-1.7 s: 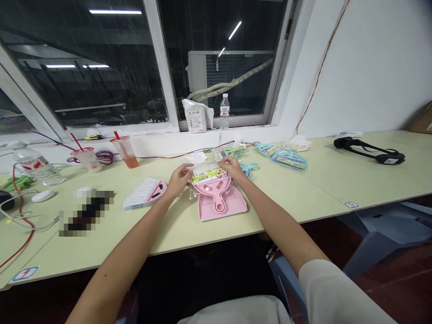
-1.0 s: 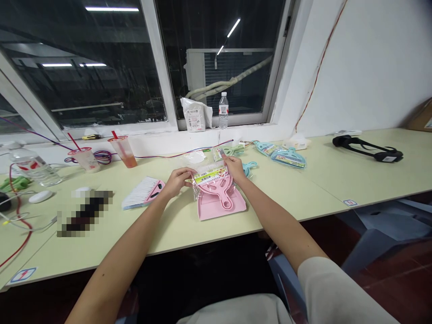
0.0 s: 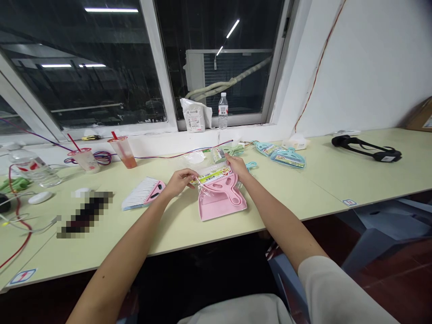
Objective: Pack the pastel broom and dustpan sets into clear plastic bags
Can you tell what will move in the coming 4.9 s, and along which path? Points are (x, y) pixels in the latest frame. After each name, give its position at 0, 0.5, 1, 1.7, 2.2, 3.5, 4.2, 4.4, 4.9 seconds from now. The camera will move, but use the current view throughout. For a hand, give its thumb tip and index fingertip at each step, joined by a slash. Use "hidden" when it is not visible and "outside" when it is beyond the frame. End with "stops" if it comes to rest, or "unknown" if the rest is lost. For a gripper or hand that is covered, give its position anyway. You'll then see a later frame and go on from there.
bagged pink broom and dustpan set: (218, 181) (218, 181) (216, 182) (210, 183) (209, 190) (210, 182) (210, 178) stops
left hand: (197, 176)/(198, 177) (197, 175)/(200, 176) (191, 173)/(196, 165) (195, 173)/(193, 168) (196, 174)/(194, 167) (193, 171)/(191, 165) stops
right hand: (225, 153)/(230, 164) (224, 153)/(228, 164) (223, 153)/(228, 165) (218, 162)/(220, 160) (199, 177)/(195, 178) (207, 168)/(206, 171) (222, 160)/(222, 162) stops

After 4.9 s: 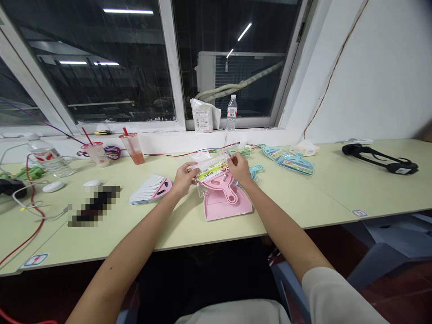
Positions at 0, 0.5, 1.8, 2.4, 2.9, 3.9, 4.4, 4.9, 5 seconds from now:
right hand: (230, 160)/(231, 161) (231, 161)/(228, 152) (232, 157)/(229, 158) (230, 158)/(233, 166) (230, 160)/(235, 165) (227, 162)/(237, 164) (223, 164)/(233, 167) stops

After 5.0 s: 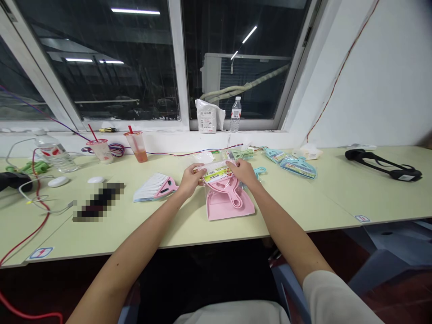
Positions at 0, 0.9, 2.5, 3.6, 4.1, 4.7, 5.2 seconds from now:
bagged pink broom and dustpan set: (221, 181) (190, 171) (239, 174) (249, 173) stops
pink hand broom: (156, 187) (156, 187) (156, 187) (169, 180) (202, 190) (218, 193) (219, 191)
pink dustpan: (230, 208) (230, 208) (230, 208) (230, 208) (232, 185) (228, 195) (219, 194)
left hand: (207, 170)/(204, 165) (202, 163)/(197, 162) (188, 181)/(194, 178) (184, 181)/(188, 179) (212, 161)/(207, 165) (225, 160)/(217, 160) (217, 174)/(214, 179)
right hand: (227, 162)/(237, 169) (234, 174)/(234, 173) (259, 170)/(255, 162) (227, 185)/(230, 186) (233, 169)/(233, 168) (220, 182)/(219, 176) (222, 176)/(227, 179)

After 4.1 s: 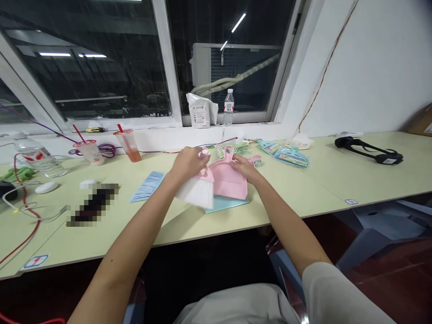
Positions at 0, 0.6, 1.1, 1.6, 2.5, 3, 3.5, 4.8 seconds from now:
pink hand broom: (198, 185) (215, 187) (216, 186) (217, 186) (222, 166) (222, 167) (222, 167) (218, 171)
pink dustpan: (228, 179) (224, 189) (216, 188) (217, 188) (223, 170) (223, 170) (223, 171) (219, 174)
yellow-green label card: (203, 176) (203, 176) (203, 176) (203, 176) (203, 176) (200, 177) (194, 164) (213, 173)
left hand: (207, 156)/(203, 160) (220, 154)/(212, 155) (213, 169)/(210, 174) (214, 168)/(210, 174) (200, 174)/(197, 174) (194, 174)/(195, 172) (183, 159)/(186, 157) (201, 161)/(198, 160)
right hand: (228, 163)/(228, 162) (216, 176)/(215, 171) (219, 171)/(223, 174) (218, 169)/(225, 174) (230, 161)/(231, 158) unknown

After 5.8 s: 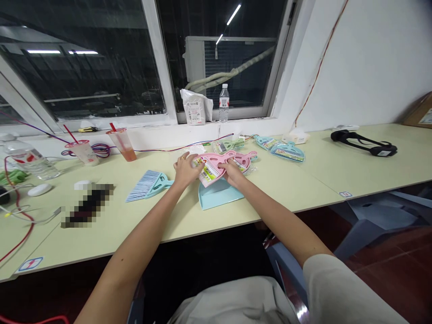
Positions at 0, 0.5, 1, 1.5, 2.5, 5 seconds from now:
pink hand broom: (213, 167) (199, 157) (167, 156) (166, 156) (185, 164) (201, 164)
pink dustpan: (215, 169) (201, 159) (168, 158) (166, 158) (186, 166) (203, 166)
yellow-green label card: (209, 171) (194, 159) (164, 158) (163, 158) (180, 165) (196, 166)
clear plastic bag: hidden hidden (194, 154) (203, 154) (226, 155) (197, 169)
left hand: (203, 163)/(199, 156) (184, 158)/(188, 154) (155, 160)/(156, 155) (154, 160)/(157, 155) (170, 164)/(174, 160) (186, 164)/(184, 165)
right hand: (217, 165)/(221, 160) (212, 149)/(212, 151) (198, 155)/(201, 152) unknown

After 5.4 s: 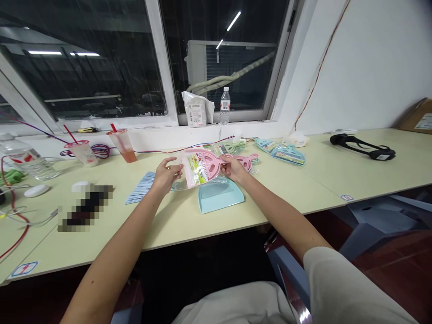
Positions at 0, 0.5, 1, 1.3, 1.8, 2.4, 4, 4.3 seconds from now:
pink hand broom: (203, 167) (197, 158) (196, 178) (200, 180) (204, 180) (203, 177) (217, 177) (216, 176)
pink dustpan: (204, 169) (198, 160) (196, 179) (201, 182) (204, 182) (204, 179) (218, 179) (217, 178)
yellow-green label card: (197, 168) (191, 157) (194, 172) (198, 174) (202, 175) (201, 170) (211, 172) (212, 170)
clear plastic bag: (198, 171) (194, 160) (194, 174) (199, 176) (202, 178) (202, 176) (213, 177) (212, 174)
left hand: (183, 164)/(175, 159) (181, 162)/(175, 161) (178, 169)/(176, 164) (184, 169)/(179, 165) (187, 164)/(181, 166) (182, 162)/(180, 163) (192, 172)/(194, 175) (192, 171)/(188, 161)
right hand: (220, 155)/(223, 160) (213, 160)/(215, 159) (219, 154)/(219, 157) (214, 167)/(213, 160) (215, 166)/(218, 163) (217, 159)/(221, 161) (226, 162)/(223, 161) (226, 160)/(224, 160)

